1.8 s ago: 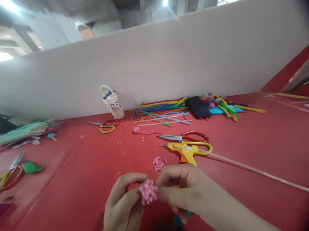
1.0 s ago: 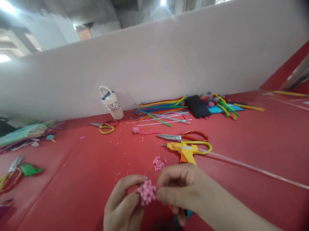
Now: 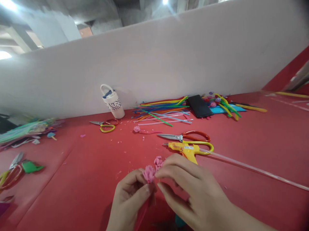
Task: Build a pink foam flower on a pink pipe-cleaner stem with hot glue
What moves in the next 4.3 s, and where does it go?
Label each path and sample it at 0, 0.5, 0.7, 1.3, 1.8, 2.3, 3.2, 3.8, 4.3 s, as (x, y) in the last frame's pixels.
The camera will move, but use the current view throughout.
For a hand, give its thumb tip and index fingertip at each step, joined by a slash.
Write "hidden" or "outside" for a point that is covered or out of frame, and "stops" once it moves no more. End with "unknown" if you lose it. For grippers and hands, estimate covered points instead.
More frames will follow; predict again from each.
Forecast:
pink foam flower on pipe-cleaner stem: (149, 175) (152, 176) (152, 176) (153, 177) (153, 176) (153, 176) (148, 183) (146, 169) (144, 164)
yellow hot glue gun: (186, 150) (186, 150) (186, 150) (186, 150) (186, 150) (186, 150) (188, 151) (192, 140) (200, 175)
left hand: (152, 184)/(149, 190) (156, 183)/(151, 191) (157, 185)/(151, 191) (157, 187)/(152, 191) (156, 187)/(153, 191) (157, 188)/(153, 191) (144, 184)/(151, 188) (149, 176)/(148, 184) (148, 170)/(149, 177)
right hand: (165, 182)/(156, 186) (160, 180)/(153, 179) (161, 180)/(156, 183) (162, 179)/(157, 183) (162, 178)/(156, 184) (161, 178)/(158, 185) (190, 155)/(201, 165) (192, 152)/(190, 153) (187, 183)/(186, 191)

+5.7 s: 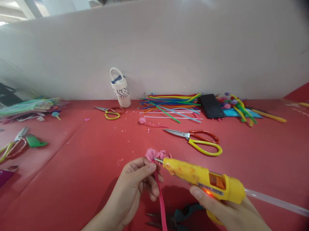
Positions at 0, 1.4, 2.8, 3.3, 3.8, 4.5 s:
pink foam flower on pipe-cleaner stem: (152, 157) (150, 154) (159, 163) (161, 166) (159, 166) (160, 168)
yellow hot glue gun: (205, 180) (193, 146) stops
left hand: (155, 163)/(155, 174) (153, 160)/(155, 166) (161, 171)/(163, 178) (164, 176)/(165, 185) (164, 173)/(164, 181) (161, 178)/(161, 185)
right hand: (192, 183)/(184, 186) (171, 158)/(170, 161) (169, 164)/(164, 169) (167, 164)/(165, 171) (172, 168)/(163, 168) (171, 169)/(167, 175)

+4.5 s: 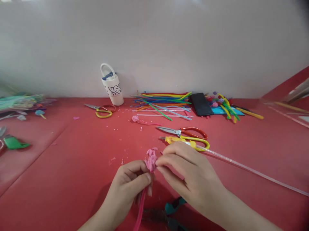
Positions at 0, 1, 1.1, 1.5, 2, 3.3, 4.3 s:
pink foam flower on pipe-cleaner stem: (151, 165) (148, 160) (143, 162) (142, 180) (144, 184) (146, 180) (146, 180)
small pink foam petal: (155, 164) (153, 173) (152, 174) (151, 178) (152, 175) (153, 172) (153, 172)
left hand: (151, 174)/(152, 181) (149, 169)/(150, 176) (142, 169)/(147, 176) (140, 179)/(147, 177) (141, 182)/(150, 179) (144, 179)/(151, 180) (144, 177)/(151, 179)
right hand: (161, 165)/(157, 171) (163, 168)/(157, 169) (159, 169)/(155, 169) (156, 184)/(153, 185) (156, 182)/(152, 185) (157, 179)/(158, 183) (156, 179)/(158, 182)

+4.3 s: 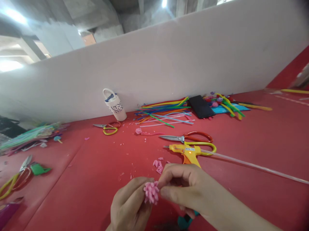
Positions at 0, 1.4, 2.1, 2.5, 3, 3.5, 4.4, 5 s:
pink foam flower on pipe-cleaner stem: (151, 192) (142, 168) (146, 164) (146, 165) (147, 165) (147, 165) (144, 164) (146, 165)
yellow hot glue gun: (188, 152) (187, 150) (185, 156) (187, 172) (184, 172) (184, 171) (183, 172) (187, 152)
left hand: (150, 190)/(156, 192) (148, 173)/(151, 179) (149, 170)/(151, 175) (150, 170)/(150, 178) (151, 171)/(151, 178) (151, 170)/(151, 178) (147, 170)/(148, 175) (148, 170)/(150, 176)
right hand: (160, 191)/(162, 194) (189, 157)/(199, 164) (185, 175)/(185, 174) (180, 178)/(186, 188) (180, 178)/(195, 197) (181, 178)/(198, 199) (183, 183)/(182, 183) (190, 156)/(201, 168)

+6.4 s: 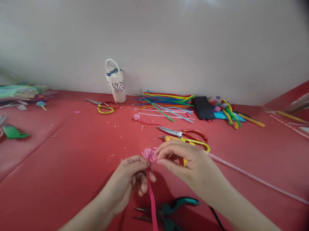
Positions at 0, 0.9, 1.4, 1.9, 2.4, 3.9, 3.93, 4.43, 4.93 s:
pink foam flower on pipe-cleaner stem: (147, 155) (151, 160) (146, 165) (147, 176) (146, 179) (147, 175) stops
small pink foam petal: (155, 158) (154, 161) (154, 165) (154, 171) (155, 173) (155, 170) stops
left hand: (149, 161)/(150, 168) (153, 170)/(153, 175) (142, 172)/(149, 178) (142, 176)/(152, 177) (145, 176)/(152, 178) (144, 175)/(153, 177) (144, 174)/(153, 177) (145, 173)/(152, 179) (144, 175)/(150, 180)
right hand: (162, 158)/(159, 164) (158, 158)/(156, 164) (162, 165)/(159, 176) (156, 175)/(152, 180) (155, 177)/(156, 185) (158, 173)/(157, 183) (159, 174)/(157, 183) (157, 172)/(155, 182) (157, 172)/(158, 182)

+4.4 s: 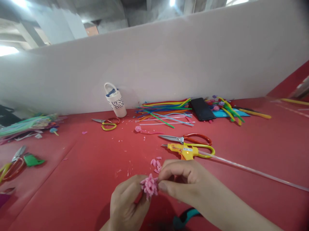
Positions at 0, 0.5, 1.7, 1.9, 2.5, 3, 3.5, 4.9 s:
pink foam flower on pipe-cleaner stem: (150, 186) (150, 185) (147, 165) stops
yellow hot glue gun: (185, 151) (185, 151) (185, 151) (187, 148) (194, 169) (190, 176) (192, 176) (191, 179)
left hand: (148, 185)/(155, 191) (148, 187)/(154, 192) (148, 171)/(153, 177) (149, 171)/(152, 177) (147, 167)/(147, 173) (148, 169)/(149, 175) stops
right hand: (158, 183)/(157, 194) (157, 183)/(159, 194) (188, 159)/(197, 167) (185, 153)/(192, 160) (183, 178)/(183, 185) (177, 182)/(184, 192) (177, 182)/(189, 197) (176, 185)/(175, 179)

